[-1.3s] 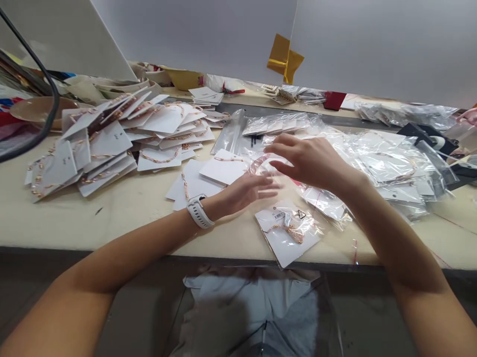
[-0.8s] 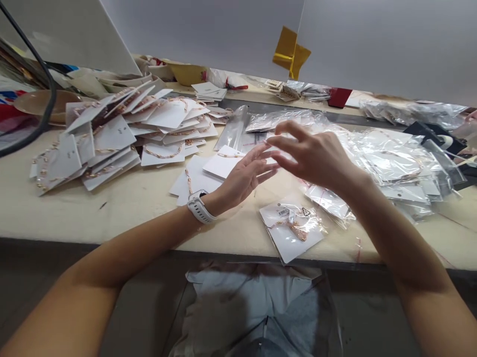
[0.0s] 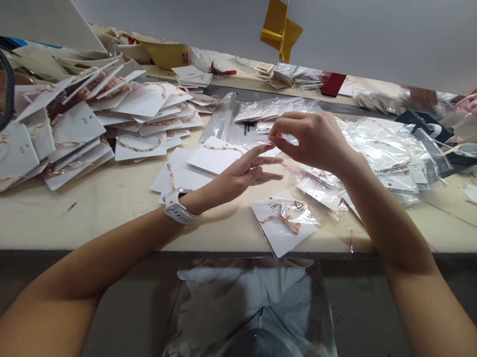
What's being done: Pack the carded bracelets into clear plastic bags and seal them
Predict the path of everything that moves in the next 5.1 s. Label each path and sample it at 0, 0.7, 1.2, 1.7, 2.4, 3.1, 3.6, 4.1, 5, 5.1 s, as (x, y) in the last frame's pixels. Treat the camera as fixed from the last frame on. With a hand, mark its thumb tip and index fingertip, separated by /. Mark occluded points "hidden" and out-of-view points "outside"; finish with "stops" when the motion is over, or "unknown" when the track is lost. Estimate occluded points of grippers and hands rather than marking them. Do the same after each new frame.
carded bracelet in clear bag: (284, 217) (284, 214) (284, 212) (283, 210) (283, 207) hidden (265, 235) (272, 206) (271, 225) (271, 223)
left hand: (269, 170)/(280, 145) (270, 175)/(277, 155) (258, 152)/(265, 140) (247, 138)/(243, 139) (239, 133)/(251, 118) unknown
right hand: (274, 135)/(271, 142) (319, 100)/(322, 104) (321, 97)/(331, 101) (300, 101)/(307, 102) (295, 115)/(293, 117) unknown

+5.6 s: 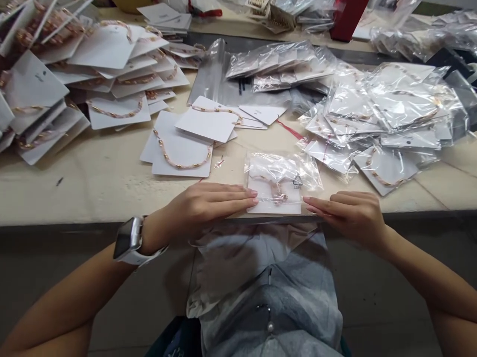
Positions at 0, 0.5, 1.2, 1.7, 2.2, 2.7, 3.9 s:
carded bracelet in clear bag: (278, 185) (278, 185) (282, 185) (278, 183) (279, 183) (277, 183) (290, 148)
left hand: (234, 210)/(265, 203) (237, 212)/(267, 208) (259, 222)/(283, 209) (273, 230)/(299, 216) (252, 150)/(276, 130) (247, 158)/(263, 153) (279, 85)/(267, 98)
right hand: (310, 205)/(304, 203) (309, 207)/(303, 204) (333, 186)/(327, 187) (307, 158)/(322, 172) (327, 153)/(323, 158) (314, 156)/(307, 152) (445, 82)/(410, 100)

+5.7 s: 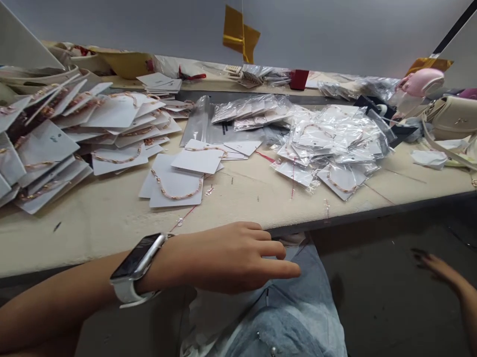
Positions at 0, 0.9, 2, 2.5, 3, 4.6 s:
white card with rose-gold bracelet: (199, 158) (199, 158) (199, 158) (199, 158) (199, 158) (257, 134)
clear plastic bag with recycling mark: hidden (271, 135) (228, 208) (228, 230) (237, 238) (237, 231)
left hand: (267, 270)/(293, 277) (219, 162)/(227, 167) (211, 134)/(240, 153) (248, 192)/(250, 187) (247, 201)/(250, 187) (250, 191)/(250, 186)

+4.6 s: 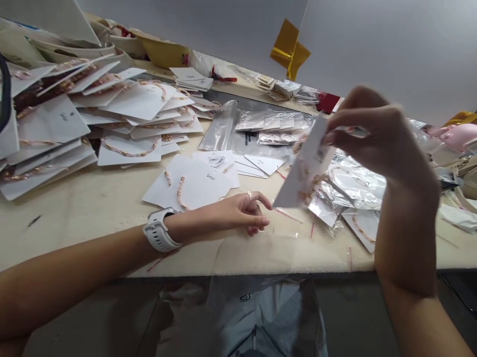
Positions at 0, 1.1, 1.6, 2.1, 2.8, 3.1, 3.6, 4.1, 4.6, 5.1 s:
white card with rose-gold bracelet: (307, 167) (270, 171) (267, 170) (266, 195) (270, 171) (262, 157) (240, 136) (237, 136) (239, 136) (232, 134)
clear plastic bag with recycling mark: (252, 273) hidden (262, 251) (260, 250) (265, 249) (272, 240) (272, 227) (268, 218) (269, 216) (270, 214)
right hand: (314, 137)/(317, 147) (296, 145)/(292, 150) (281, 145)/(284, 152) (279, 171)/(281, 174) (274, 142)/(272, 142) (293, 131)/(288, 140) (269, 181)/(260, 158) (257, 177)/(259, 135) (260, 171)/(248, 161) (261, 165)/(262, 168)

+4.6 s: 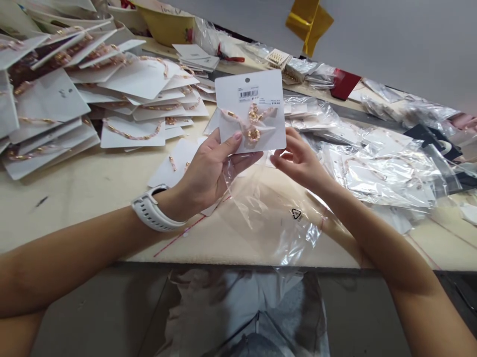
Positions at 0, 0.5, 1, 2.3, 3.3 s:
white card with rose-gold bracelet: (250, 112) (242, 111) (239, 111) (262, 130) (272, 174)
clear plastic bag with recycling mark: (277, 206) (279, 204) (277, 204) (286, 201) (279, 176)
left hand: (242, 134)/(248, 116) (236, 130)/(242, 112) (236, 128)/(239, 110) (255, 150)/(250, 124) (234, 101)/(254, 80)
right hand: (269, 158)/(257, 146) (271, 151)/(272, 154) (268, 155)/(260, 149) (279, 146)/(271, 148) (294, 126)/(283, 132)

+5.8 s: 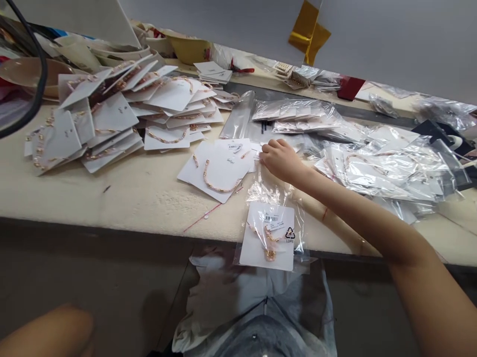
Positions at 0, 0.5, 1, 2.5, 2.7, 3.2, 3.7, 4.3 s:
white card with rose-gold bracelet: (268, 236) (269, 234) hidden (268, 234) (268, 234) (268, 236) (269, 226) (270, 222)
clear plastic bag with recycling mark: (272, 218) (275, 217) (280, 193) (273, 220) (272, 221) (272, 221) (274, 212) (274, 208)
right hand: (264, 157)/(263, 165) (282, 149)/(279, 155) (291, 152)/(285, 155) (293, 157)/(294, 162) (294, 153)/(297, 162) (322, 135)/(315, 141) (369, 117)/(368, 123) (393, 107)/(392, 120)

